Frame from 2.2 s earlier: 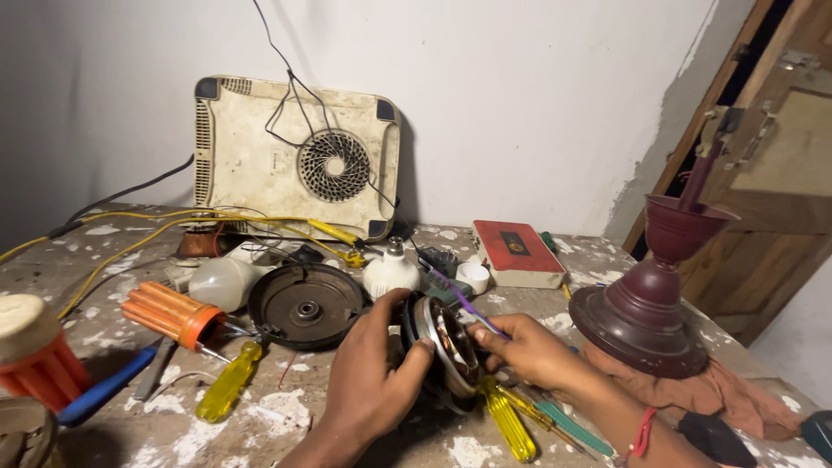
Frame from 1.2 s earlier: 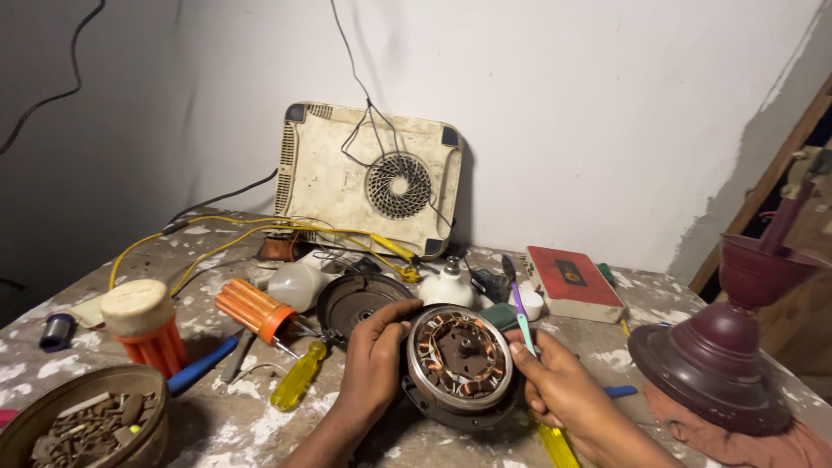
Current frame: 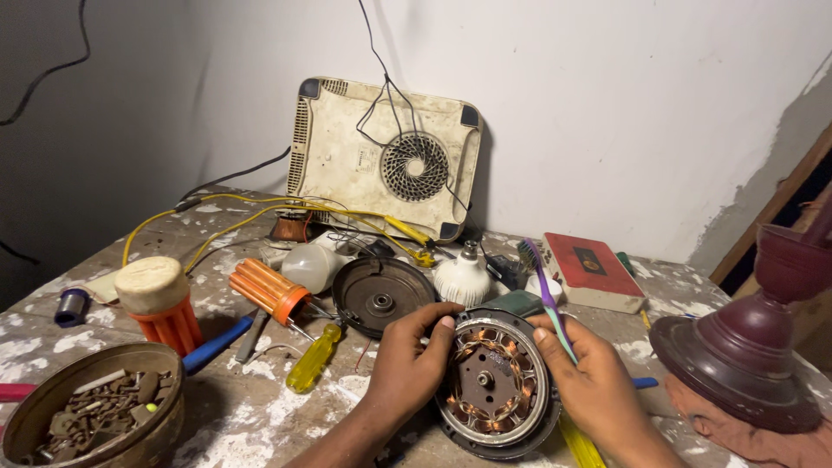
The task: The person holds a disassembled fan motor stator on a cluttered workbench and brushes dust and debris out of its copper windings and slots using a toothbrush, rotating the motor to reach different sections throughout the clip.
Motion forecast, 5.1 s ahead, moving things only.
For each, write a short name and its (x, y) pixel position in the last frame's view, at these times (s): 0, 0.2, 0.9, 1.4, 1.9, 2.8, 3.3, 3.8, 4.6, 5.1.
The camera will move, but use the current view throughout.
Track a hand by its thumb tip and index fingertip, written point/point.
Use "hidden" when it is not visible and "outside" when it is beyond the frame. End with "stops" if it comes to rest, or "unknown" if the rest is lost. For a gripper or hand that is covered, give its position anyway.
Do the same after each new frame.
round fan motor stator with copper windings: (494, 382) (498, 385) (493, 382) (484, 377) (475, 377) (499, 379) (503, 375) (504, 377) (507, 382) (505, 385)
purple toothbrush: (550, 307) (555, 328) (535, 376) (518, 377) (517, 376) (552, 396) (559, 384) (549, 370) (552, 367) (558, 364)
left hand: (449, 320)/(459, 309) (454, 322)/(462, 313) (446, 318)/(452, 314) (435, 317)/(439, 318) (430, 316)/(431, 324) (442, 311)/(439, 328) (445, 311)/(444, 328) (447, 310)/(446, 326) (450, 313)/(451, 324) (449, 314)/(446, 330)
right hand: (539, 335)/(525, 328) (545, 344)/(535, 339) (558, 392)/(591, 385) (544, 401)/(571, 405) (540, 388)/(569, 390) (571, 409)/(595, 404) (588, 398)/(609, 387) (574, 384)/(591, 364) (577, 375)/(595, 355) (581, 372)/(595, 347)

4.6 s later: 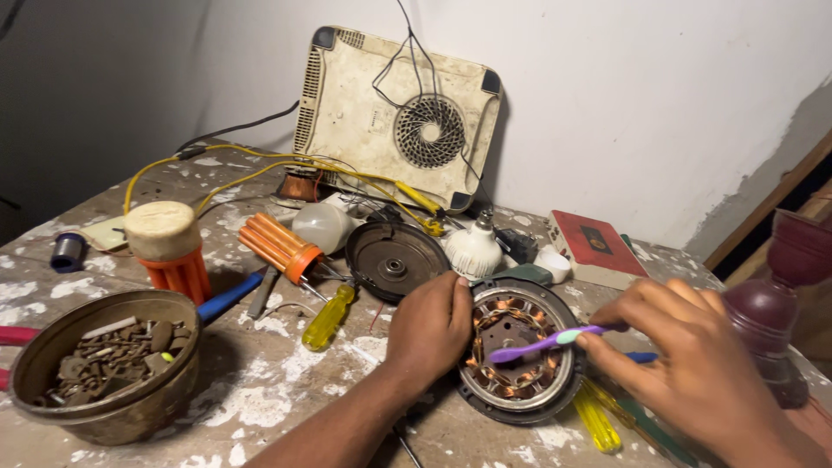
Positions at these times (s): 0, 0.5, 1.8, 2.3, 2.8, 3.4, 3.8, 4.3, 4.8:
round fan motor stator with copper windings: (516, 350) (513, 353) (510, 353) (509, 353) (507, 355) (506, 354) (507, 355) (486, 350) (482, 350)
purple toothbrush: (560, 338) (568, 335) (561, 339) (555, 344) (574, 327) (575, 367) (565, 386) (549, 366) (569, 373)
left hand: (463, 280)/(462, 292) (461, 281)/(456, 297) (461, 281)/(454, 298) (458, 282)/(451, 299) (457, 281)/(448, 300) (456, 280)/(447, 299) (456, 281)/(446, 302) (443, 280)/(430, 301) (441, 279)/(426, 305)
right hand: (585, 345)/(604, 328) (593, 342)/(607, 320) (577, 348)/(591, 319) (573, 354)/(584, 329) (604, 337)/(616, 315) (625, 412)/(615, 368) (597, 437)/(591, 403) (578, 406)/(579, 386) (607, 412)/(593, 387)

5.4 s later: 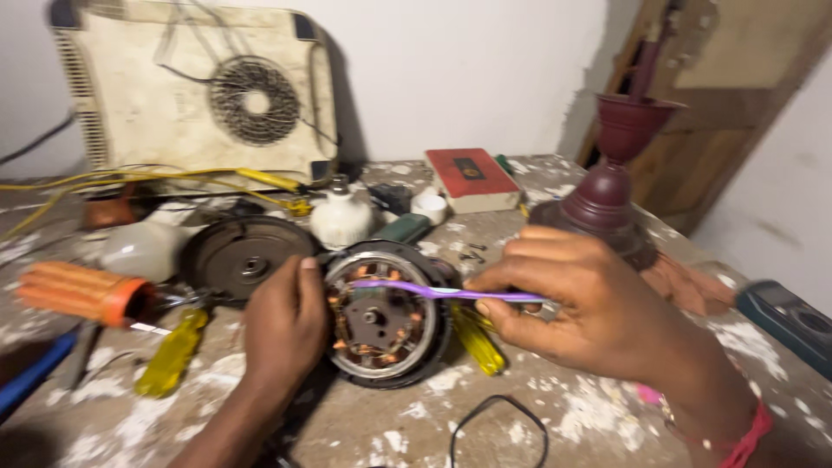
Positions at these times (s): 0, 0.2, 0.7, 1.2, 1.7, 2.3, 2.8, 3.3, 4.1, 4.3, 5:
round fan motor stator with copper windings: (383, 315) (388, 311) (386, 308) (389, 306) (385, 308) (366, 306) (375, 306) (377, 307) (373, 306) (378, 308) (382, 308)
purple toothbrush: (439, 292) (433, 307) (439, 299) (446, 298) (432, 304) (403, 294) (422, 302) (422, 302) (416, 306) (427, 308) (433, 303)
left hand: (311, 261)/(310, 286) (320, 260)/(318, 271) (363, 379)/(324, 244) (373, 374)/(337, 240) (371, 382)/(334, 242) (363, 385)/(317, 240) (368, 379)/(324, 240) (370, 378)/(323, 241) (368, 380)/(319, 240) (371, 379)/(322, 241) (372, 378)/(326, 244)
right hand: (487, 314)/(482, 291) (476, 333)/(468, 303) (484, 324)/(483, 304) (493, 325)/(479, 301) (458, 323)/(462, 306) (433, 313)/(429, 295) (458, 327)/(459, 308) (459, 328)/(454, 308) (453, 339)/(461, 319) (464, 340)/(457, 317) (471, 330)/(461, 309)

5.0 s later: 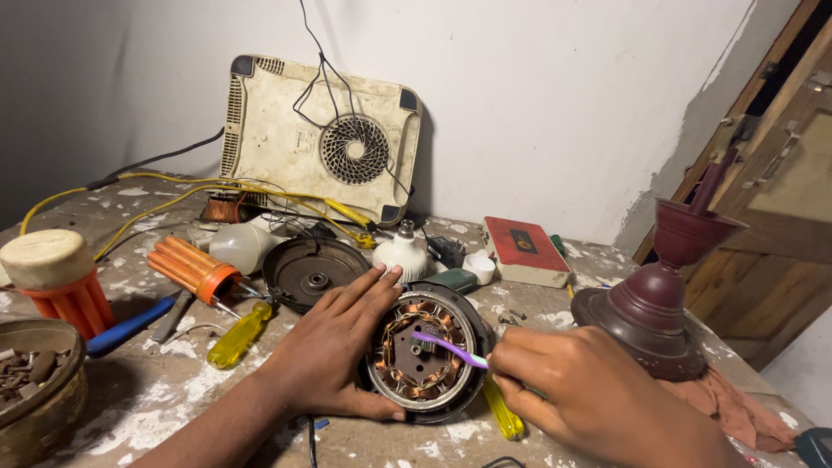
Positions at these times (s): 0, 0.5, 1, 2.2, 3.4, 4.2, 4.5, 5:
purple toothbrush: (473, 359) (478, 360) (468, 362) (456, 365) (463, 358) (476, 359) (480, 364) (469, 367)
right hand: (504, 394)/(499, 372) (519, 400)/(510, 373) (503, 402)/(498, 379) (494, 413)/(491, 385) (497, 399)/(494, 369) (504, 390)/(508, 374) (510, 398)/(513, 378) (500, 412)/(492, 385)

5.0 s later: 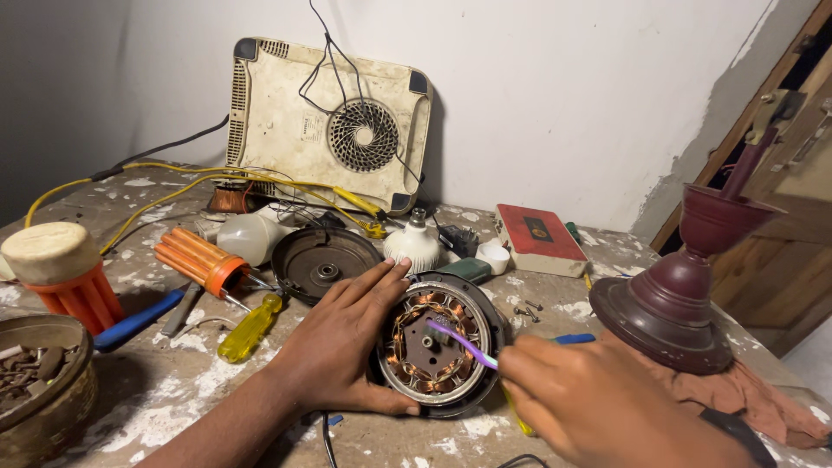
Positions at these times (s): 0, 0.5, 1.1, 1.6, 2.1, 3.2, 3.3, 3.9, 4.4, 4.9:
purple toothbrush: (485, 359) (486, 362) (489, 361) (470, 355) (477, 346) (475, 321) (473, 321) (488, 309) (487, 313) (480, 312)
left hand: (413, 414)/(397, 273) (416, 416)/(399, 273) (411, 418)/(399, 274) (407, 414)/(394, 268) (408, 416)/(395, 269) (424, 408)/(409, 259) (426, 409)/(411, 260) (425, 409)/(405, 260) stops
right hand: (518, 405)/(509, 377) (521, 407)/(512, 381) (524, 405)/(517, 376) (500, 395)/(496, 371) (502, 375)/(504, 348) (514, 312)/(493, 302) (504, 312)/(488, 304) (538, 311)/(503, 285) (541, 305)/(508, 290) (508, 305)/(500, 295)

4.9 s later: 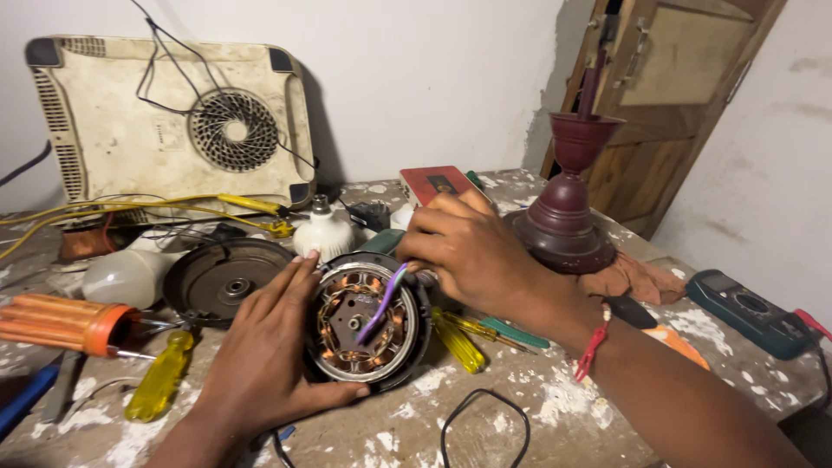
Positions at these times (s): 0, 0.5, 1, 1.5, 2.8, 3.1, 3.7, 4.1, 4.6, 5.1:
purple toothbrush: (395, 278) (392, 289) (407, 287) (411, 289) (399, 299) (411, 291) (411, 293) (419, 285) (399, 302) (396, 301)
right hand: (419, 265)/(409, 257) (429, 270)/(403, 266) (445, 274)/(424, 263) (445, 274)/(431, 265) (445, 282)/(415, 274) (463, 282)/(430, 270) (460, 282)/(435, 270) (468, 273)/(442, 261) (437, 293)/(418, 281) (429, 288)/(420, 279)

